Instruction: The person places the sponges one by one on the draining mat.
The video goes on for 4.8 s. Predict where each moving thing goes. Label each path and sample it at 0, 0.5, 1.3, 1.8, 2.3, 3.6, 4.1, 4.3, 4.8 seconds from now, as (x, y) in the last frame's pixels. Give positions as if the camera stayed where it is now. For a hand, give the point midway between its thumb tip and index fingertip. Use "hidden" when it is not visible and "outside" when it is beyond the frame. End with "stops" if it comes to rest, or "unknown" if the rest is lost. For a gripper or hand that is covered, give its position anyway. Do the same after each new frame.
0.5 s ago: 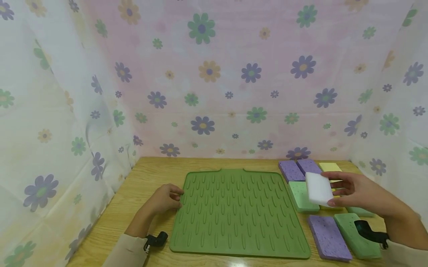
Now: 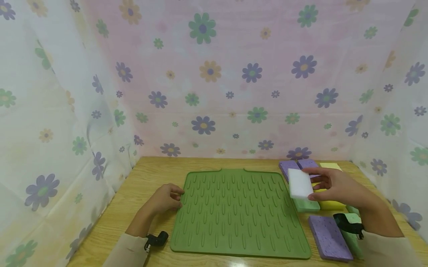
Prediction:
white sponge: (301, 183) (285, 182) (260, 179) (240, 181) (221, 183) (195, 184) stops
right hand: (311, 183) (293, 181) (269, 178) (249, 181) (228, 183) (202, 185) stops

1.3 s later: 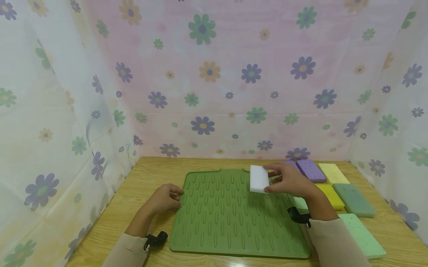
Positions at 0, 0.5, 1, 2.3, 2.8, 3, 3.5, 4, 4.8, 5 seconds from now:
white sponge: (259, 179) (240, 181) (220, 183) (194, 184) stops
right hand: (268, 178) (248, 181) (228, 184) (201, 185) (200, 184) (200, 184) (200, 183) (202, 185) (217, 188) (223, 189)

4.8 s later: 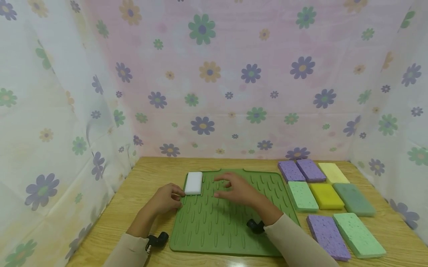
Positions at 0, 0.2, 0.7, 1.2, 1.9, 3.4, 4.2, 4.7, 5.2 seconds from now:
light green sponge: (359, 235) (359, 235) (359, 235) (359, 235) (359, 235) (359, 236) (357, 227) (353, 217) (342, 197)
right hand: (217, 188) (223, 189) (240, 194) (262, 195) (294, 196) (351, 217) (356, 210) (349, 200) (342, 181)

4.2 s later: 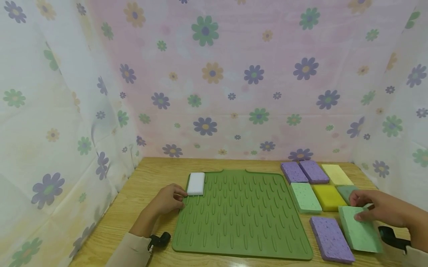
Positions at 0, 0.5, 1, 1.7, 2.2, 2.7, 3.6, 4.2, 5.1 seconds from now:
light green sponge: (360, 229) (357, 219) (346, 199) (333, 183) (315, 179) (296, 179) (266, 174) (251, 172) (228, 172)
right hand: (360, 212) (353, 202) (346, 182) (336, 181) (320, 179) (304, 178) (275, 173) (260, 172) (235, 173)

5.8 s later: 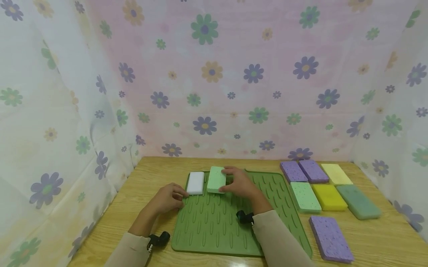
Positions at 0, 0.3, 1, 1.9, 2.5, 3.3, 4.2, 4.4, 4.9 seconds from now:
right hand: (224, 180) (221, 182) (219, 183) (219, 184) (220, 184) (221, 184) (235, 187) (243, 190) (263, 198)

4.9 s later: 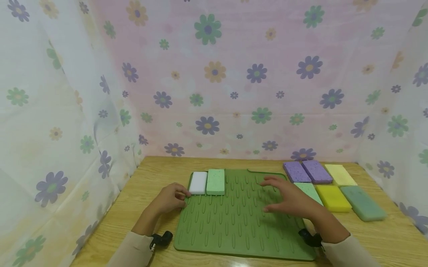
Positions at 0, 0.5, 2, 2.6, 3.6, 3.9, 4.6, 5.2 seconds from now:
purple sponge: (335, 239) (335, 239) (335, 240) (334, 237) (325, 228) (324, 228) (306, 215) (288, 202)
right hand: (266, 198) (285, 201) (331, 224) (331, 219) (329, 219) (329, 219) (313, 209) (294, 198)

